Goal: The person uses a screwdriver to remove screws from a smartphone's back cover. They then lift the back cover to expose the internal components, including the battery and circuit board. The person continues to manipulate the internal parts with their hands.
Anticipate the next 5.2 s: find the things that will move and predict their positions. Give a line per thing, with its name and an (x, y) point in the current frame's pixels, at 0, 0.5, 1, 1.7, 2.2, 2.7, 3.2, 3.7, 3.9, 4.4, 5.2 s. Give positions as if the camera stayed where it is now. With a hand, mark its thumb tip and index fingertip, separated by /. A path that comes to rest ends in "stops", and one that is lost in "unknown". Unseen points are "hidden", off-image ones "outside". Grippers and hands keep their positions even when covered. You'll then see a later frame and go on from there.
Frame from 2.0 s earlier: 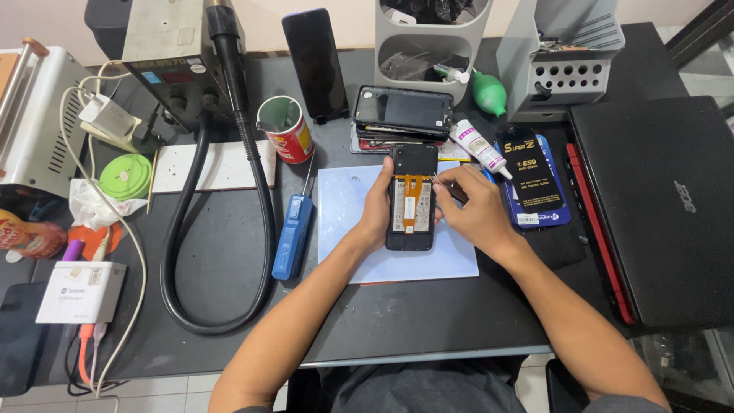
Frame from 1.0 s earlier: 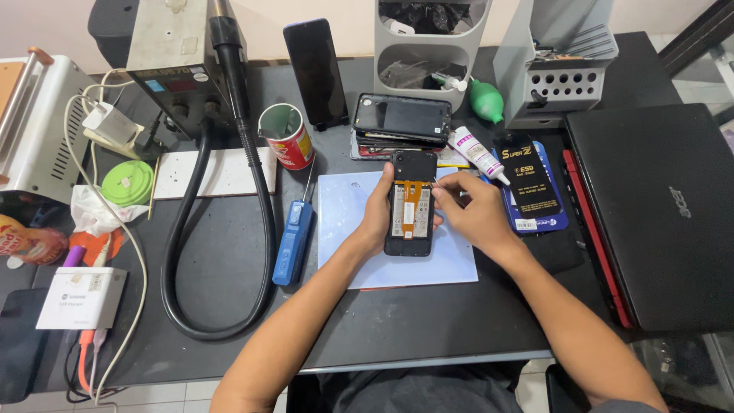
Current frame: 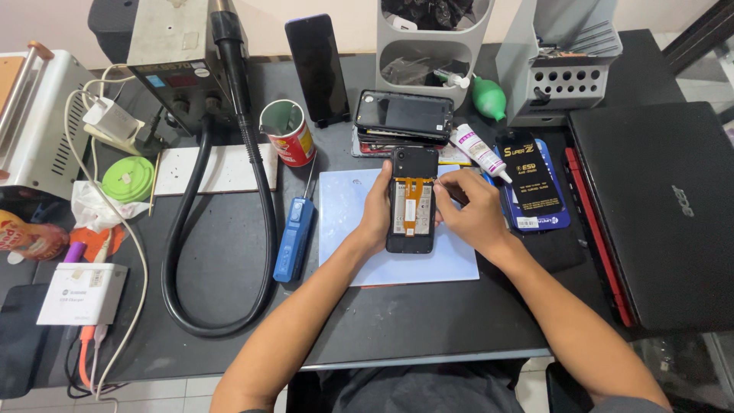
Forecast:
black motherboard cover with camera cutout: (415, 162) (413, 161) (416, 163) (425, 169) (419, 164) (417, 161) (428, 169) (442, 151) (441, 118) (424, 113) (424, 113)
metal tweezers: (452, 190) (470, 176) (469, 182) (471, 188) (461, 192) (456, 196) (472, 182) (490, 158) (484, 127) (473, 115) (458, 188)
left hand: (386, 160)/(436, 182) (386, 166)/(433, 177) (388, 166)/(434, 174) (397, 167)/(440, 183) (392, 164)/(436, 181) (390, 165)/(436, 181) (401, 165)/(441, 184) (400, 162)/(443, 184) (400, 163)/(443, 180) (396, 165)/(440, 178) (395, 169)/(437, 188)
right hand: (437, 186)/(442, 182) (454, 180)/(452, 172) (449, 185)/(445, 171) (453, 191)/(452, 183) (449, 186)/(448, 180) (448, 185)/(444, 175) (444, 185)/(453, 152) (466, 163)/(468, 156) (459, 131)/(463, 126) (448, 114)/(455, 94) (438, 194)/(442, 189)

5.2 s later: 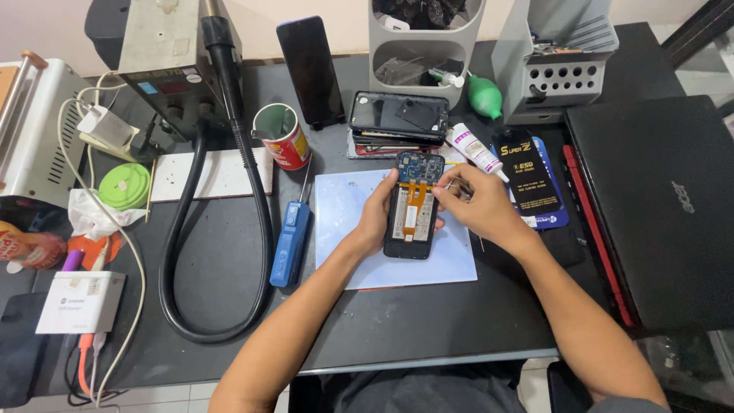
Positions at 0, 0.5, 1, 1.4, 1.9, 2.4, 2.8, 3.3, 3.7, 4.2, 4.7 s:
opened smartphone with exposed battery: (414, 206) (419, 205) (416, 206) (405, 191) (385, 177) (428, 199) (415, 230) (404, 211) stops
narrow black speaker cover: (406, 249) (413, 249) (407, 249) (411, 233) (407, 215) (477, 182) (443, 194) (413, 170) (419, 174) stops
metal tweezers: (456, 187) (461, 189) (464, 185) (454, 190) (448, 198) (487, 162) (466, 184) (472, 175) (465, 184) stops
left hand: (393, 170)/(435, 187) (397, 171)/(438, 189) (395, 170)/(437, 192) (370, 159)/(424, 171) (341, 156)/(397, 147) (347, 145)/(404, 165) (407, 175)/(449, 183) (385, 162)/(422, 154) (393, 172)/(427, 158) stops
right hand: (436, 194)/(440, 188) (440, 190)/(441, 181) (439, 192)/(442, 191) (452, 200)/(449, 196) (425, 211)/(431, 197) (472, 164)/(460, 167) (443, 181)/(436, 169) (452, 177)/(452, 166) (449, 184)/(445, 173) (448, 192)/(446, 186) (449, 192)/(446, 186)

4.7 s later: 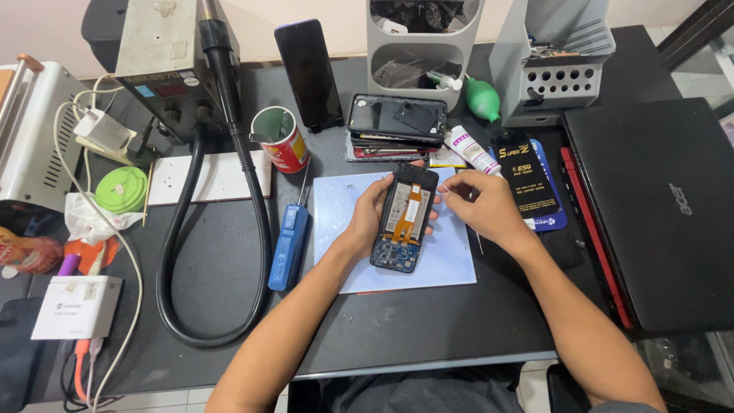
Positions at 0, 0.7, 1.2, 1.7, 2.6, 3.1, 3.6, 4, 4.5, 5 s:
opened smartphone with exposed battery: (404, 217) (406, 217) (404, 214) (407, 219) (408, 226) (412, 232) (417, 155) (386, 166) (389, 168) (398, 171)
narrow black speaker cover: (416, 177) (419, 177) (414, 173) (421, 177) (431, 189) (442, 201) (460, 175) (398, 209) stops
metal tweezers: (461, 192) (460, 192) (456, 191) (465, 178) (467, 181) (467, 187) (478, 194) (440, 215) (444, 201) (444, 204)
left hand: (390, 174)/(422, 160) (392, 174)/(424, 165) (388, 172)/(426, 172) (394, 174)/(427, 165) (402, 188)/(441, 197) (413, 190)/(439, 210) (387, 179)/(402, 149) (382, 163)/(419, 171) (369, 161)/(406, 167) (374, 161)/(414, 167)
right hand: (448, 194)/(445, 189) (442, 192)/(445, 190) (440, 191)/(442, 185) (450, 183)/(449, 168) (450, 177)/(446, 163) (437, 193)/(434, 183) (471, 164)/(470, 165) (419, 217)/(429, 215) (432, 206)/(432, 196) (430, 212)/(434, 199)

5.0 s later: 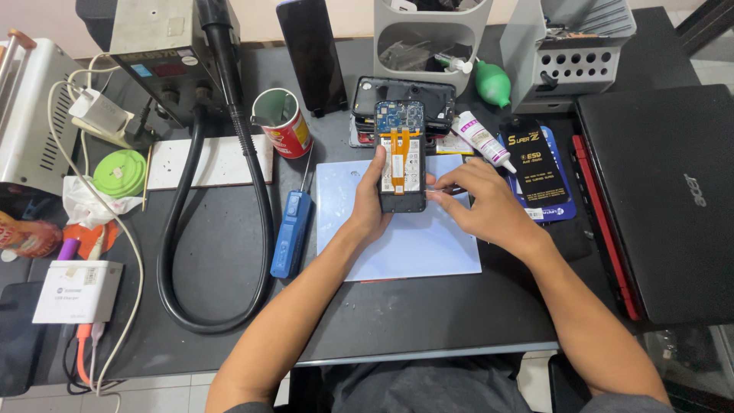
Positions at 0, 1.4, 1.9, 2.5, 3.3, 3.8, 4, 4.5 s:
narrow black speaker cover: (403, 202) (396, 199) (400, 196) (405, 202) (446, 167) (457, 102) (440, 100) (414, 99)
metal tweezers: (448, 192) (438, 204) (441, 196) (440, 197) (477, 171) (475, 118) (459, 107) (475, 115)
left hand: (377, 146)/(418, 154) (362, 141)/(413, 148) (368, 143)/(416, 155) (384, 150)/(410, 154) (405, 159)/(420, 159) (389, 153)/(427, 161) (384, 151)/(426, 159) (390, 152)/(434, 162)
right hand: (434, 200)/(438, 187) (423, 206)/(430, 200) (422, 214)/(430, 182) (421, 215)/(429, 193) (452, 183)/(460, 164) (454, 109)/(468, 98) (434, 105)/(451, 94) (455, 116)/(451, 113)

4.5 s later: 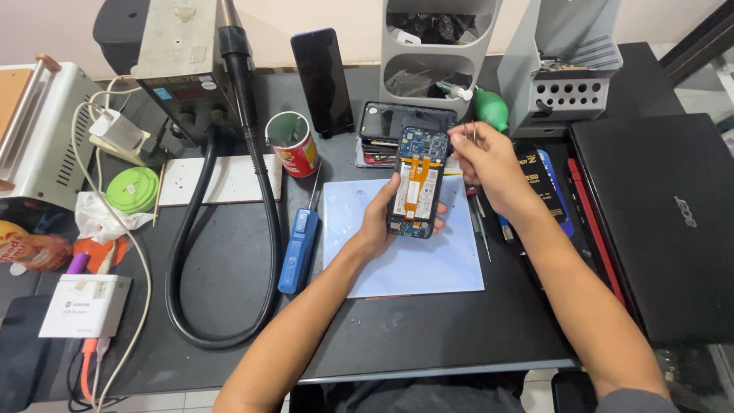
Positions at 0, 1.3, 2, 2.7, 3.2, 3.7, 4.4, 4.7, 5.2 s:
opened smartphone with exposed battery: (417, 184) (426, 198) (430, 202) (433, 201) (435, 203) (435, 203) (432, 229) (429, 224) (422, 221)
metal tweezers: (475, 139) (469, 190) (474, 186) (469, 193) (472, 189) (469, 191) (454, 203) (456, 207) (477, 187)
left hand: (394, 173)/(436, 183) (404, 183)/(444, 197) (411, 186)/(445, 203) (414, 185)/(448, 202) (418, 188)/(449, 210) (420, 190)/(450, 205) (424, 197)/(434, 197) (416, 193)/(431, 186) (413, 188)/(431, 184)
right hand: (456, 139)/(452, 137) (447, 187)/(449, 177) (447, 187)/(455, 185) (444, 189)/(446, 179) (447, 190)/(454, 183) (448, 189)/(452, 183) (435, 207)/(442, 199) (435, 206)/(442, 202) (453, 190)/(459, 176)

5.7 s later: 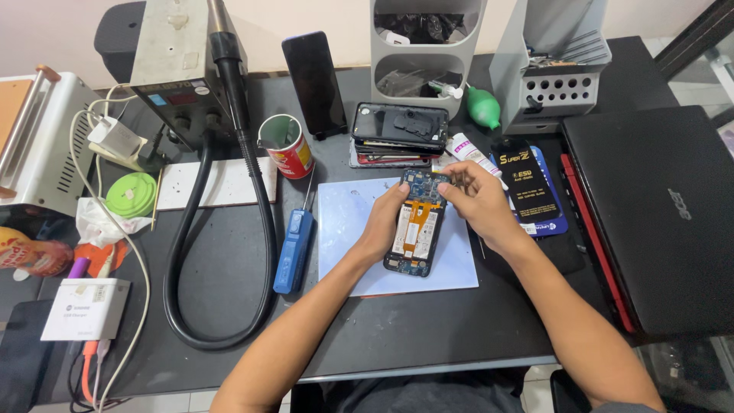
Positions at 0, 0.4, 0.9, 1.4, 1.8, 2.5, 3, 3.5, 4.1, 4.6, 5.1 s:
metal tweezers: (466, 182) (462, 184) (464, 164) (485, 229) hidden hidden hidden hidden hidden hidden hidden
left hand: (403, 185)/(425, 190) (408, 188)/(426, 193) (396, 182)/(417, 192) (399, 184)/(418, 191) (399, 199)/(419, 184) (415, 208)/(420, 183) (419, 213)/(421, 183) (421, 214)/(421, 180) (417, 210)/(420, 181) (432, 215)/(426, 183) (426, 201)/(423, 184)
right hand: (441, 188)/(441, 177) (436, 190)/(441, 182) (466, 169)/(455, 159) (473, 193)/(475, 180) (441, 192)/(442, 176) (436, 197)/(435, 181) (442, 194)/(440, 184) (442, 192)/(439, 182) (441, 195)/(439, 183) (440, 196)/(437, 182) (438, 196)/(436, 189)

